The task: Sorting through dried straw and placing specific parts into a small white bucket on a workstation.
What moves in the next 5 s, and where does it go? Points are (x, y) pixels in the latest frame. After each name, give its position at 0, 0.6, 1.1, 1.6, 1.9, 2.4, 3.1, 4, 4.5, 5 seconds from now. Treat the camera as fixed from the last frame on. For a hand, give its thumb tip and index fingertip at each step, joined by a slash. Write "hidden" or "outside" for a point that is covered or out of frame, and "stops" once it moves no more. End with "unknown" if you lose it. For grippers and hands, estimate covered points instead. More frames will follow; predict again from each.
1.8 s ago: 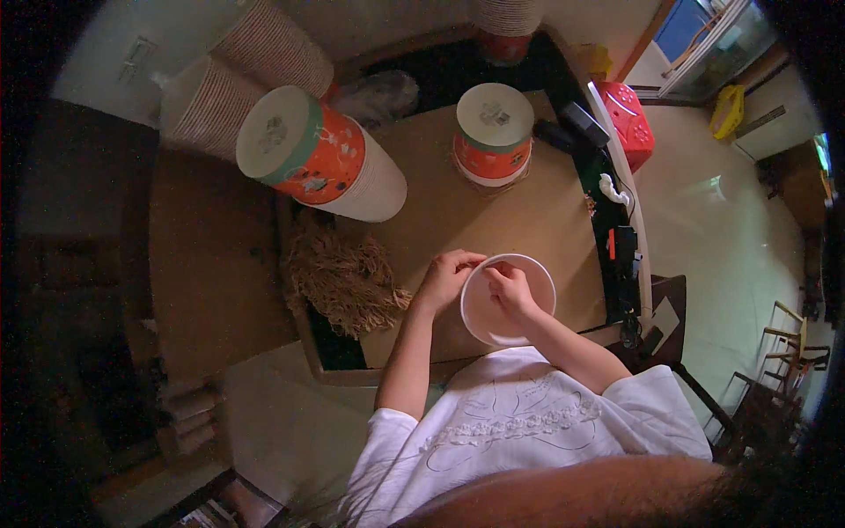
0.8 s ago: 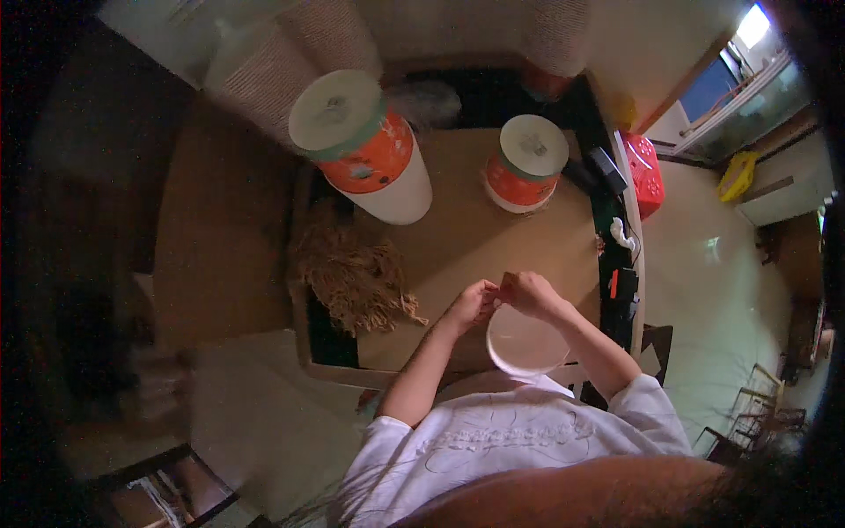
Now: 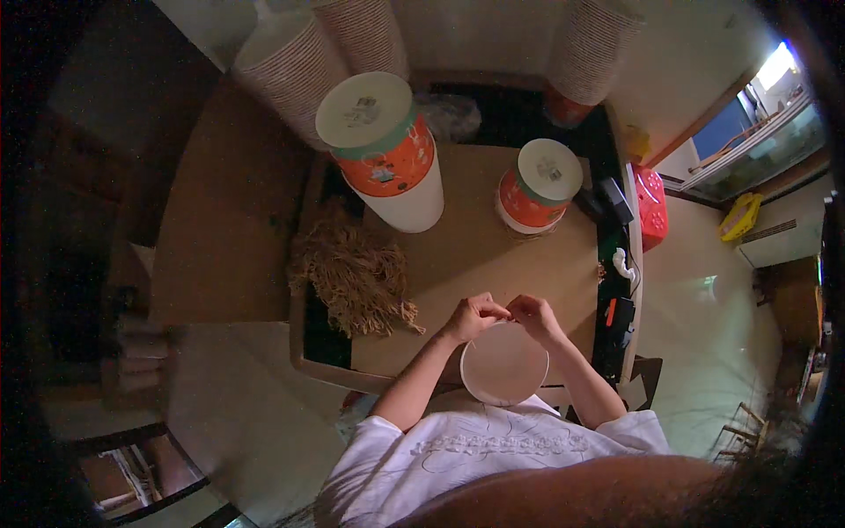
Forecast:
strand of brown twine: (506, 322) (505, 323) (503, 319) (502, 317) (503, 321) (504, 324) (502, 336) (503, 342) stops

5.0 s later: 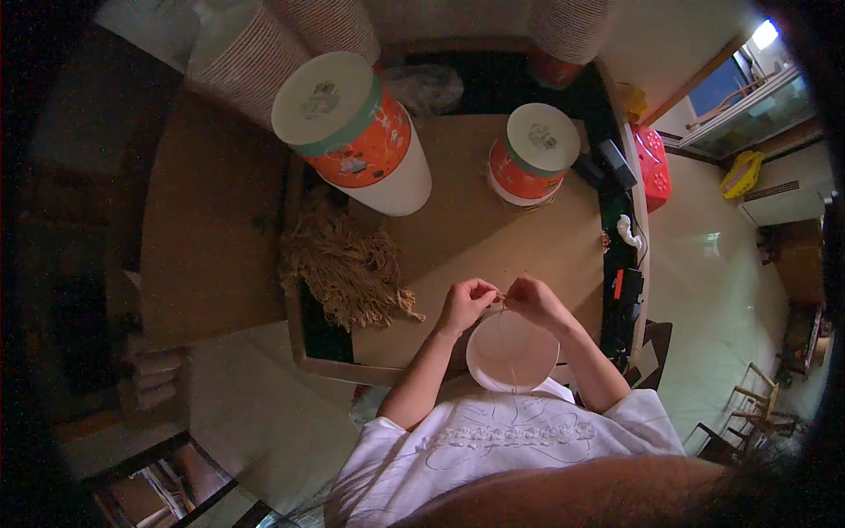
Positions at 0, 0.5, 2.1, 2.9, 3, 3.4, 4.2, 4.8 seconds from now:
strand of brown twine: (504, 327) (506, 327) (499, 323) (498, 320) (498, 319) (502, 309) (512, 307) (512, 304)

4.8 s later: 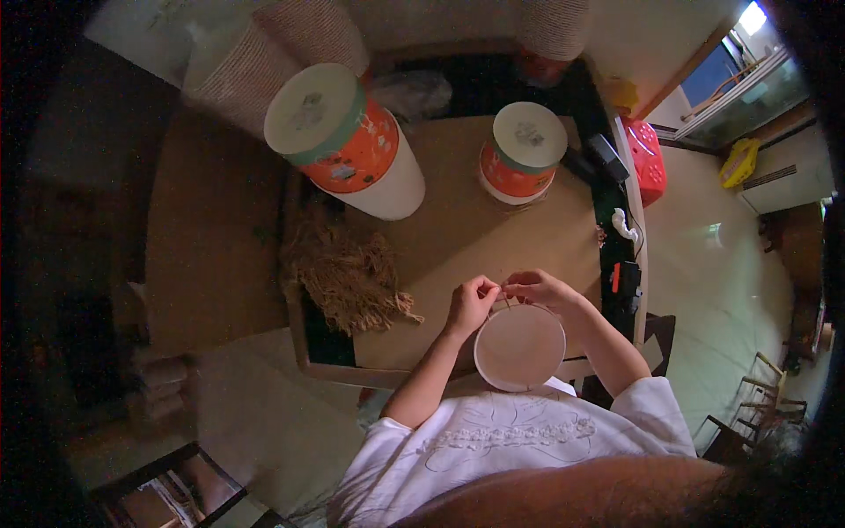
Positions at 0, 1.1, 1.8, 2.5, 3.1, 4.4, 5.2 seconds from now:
orange paper bucket with white interior: (519, 347) (527, 349) (518, 346) (544, 197) (544, 133) (524, 145) (524, 146)
left hand: (498, 289)/(495, 290) (496, 284)/(494, 285) (503, 314)/(509, 301) (552, 303)/(564, 288) (561, 219)/(559, 216) (539, 215)/(536, 186) (449, 397)/(452, 404)
right hand: (505, 292)/(506, 298) (525, 304)/(525, 306) (540, 306)/(537, 311) (619, 232)/(623, 225) (607, 150)/(602, 139) (552, 165)/(543, 149) (522, 270)/(513, 251)

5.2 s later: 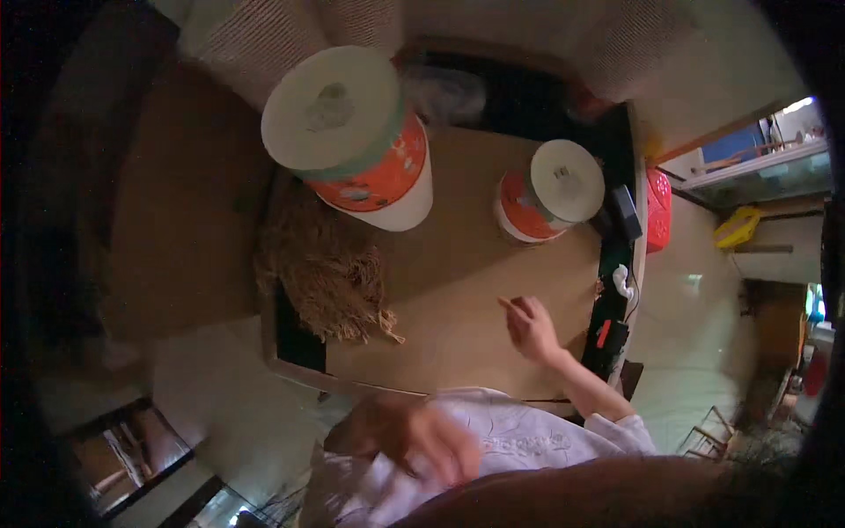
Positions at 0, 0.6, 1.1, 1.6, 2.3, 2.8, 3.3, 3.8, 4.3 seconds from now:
small twine scrap: (504, 302) (600, 288) (602, 294) stops
left hand: (434, 455)/(434, 457) outside/(367, 527) outside outside (373, 319)/(374, 316) (386, 326)/(387, 325) (385, 332)/(386, 329) stops
right hand: (517, 312)/(514, 292) (580, 301)/(592, 280) (584, 301)/(603, 287) (586, 307)/(578, 311) outside outside outside outside outside

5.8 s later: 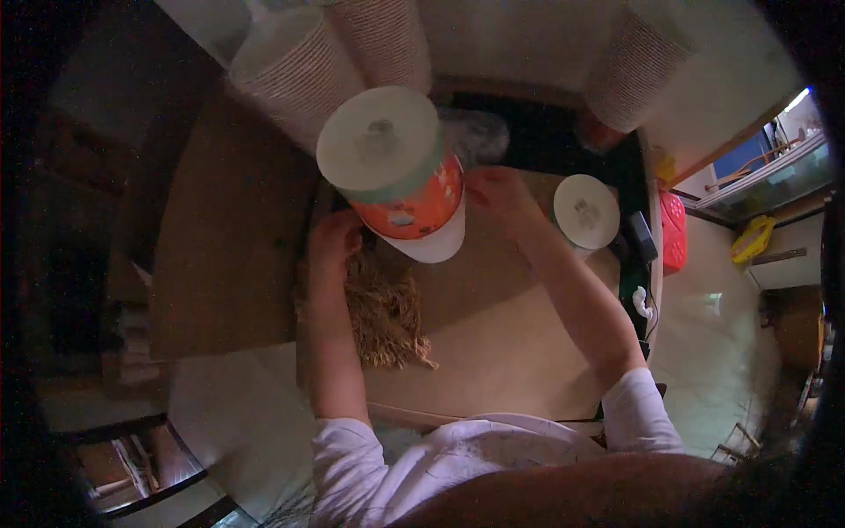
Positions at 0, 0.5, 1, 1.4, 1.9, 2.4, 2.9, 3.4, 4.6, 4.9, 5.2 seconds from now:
orange paper bucket with white interior: (391, 161) (371, 213) (521, 357) (525, 368) (521, 385) (531, 392) stops
strand of brown twine: hidden hidden hidden hidden hidden (468, 409) (533, 419) (557, 388) (523, 388) stops
left hand: (348, 214)/(351, 216) (312, 219)/(318, 212) (392, 316)/(387, 315) (396, 313)/(392, 308) (388, 296)/(381, 295) (447, 392)/(446, 392) (484, 464)/(480, 461) (452, 387)/(448, 383) (482, 391)/(476, 393) (478, 391)/(477, 395) (478, 387)/(476, 387)
right hand: (467, 179)/(464, 184) (507, 165)/(488, 159) (553, 382)/(554, 373) (568, 384)/(561, 375) (526, 420)/(520, 416) (493, 410)/(478, 412) (565, 359)/(554, 374) (578, 367)/(564, 374) (488, 398)/(489, 399) (490, 394)/(489, 396) (489, 387)/(488, 389)

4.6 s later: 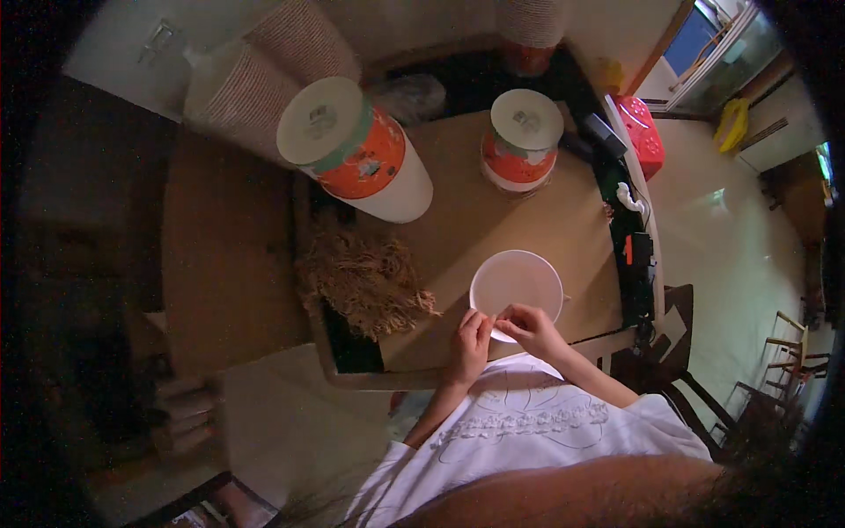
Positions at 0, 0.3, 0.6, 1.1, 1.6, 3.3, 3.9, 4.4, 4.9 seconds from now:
orange paper bucket with white interior: (516, 294) (516, 294) (516, 294) (522, 292) (526, 292) (535, 329) (534, 327) (522, 330) (516, 330)
strand of brown twine: (531, 305) (530, 302) (530, 301) (481, 290) (480, 287) (527, 288) (524, 284) stops
left hand: (491, 318)/(487, 324) (488, 320)/(488, 325) (487, 317)/(485, 317) (459, 294)/(462, 283) (467, 293)/(470, 283) (515, 293)/(515, 289) (515, 287)/(513, 288) stops
right hand: (500, 324)/(502, 327) (499, 319)/(500, 322) (497, 314)/(498, 317) (482, 292)/(486, 293) (483, 289)/(486, 289) (531, 275)/(529, 275) (531, 275)/(528, 273) (533, 283)/(530, 279) (526, 288)/(521, 282)

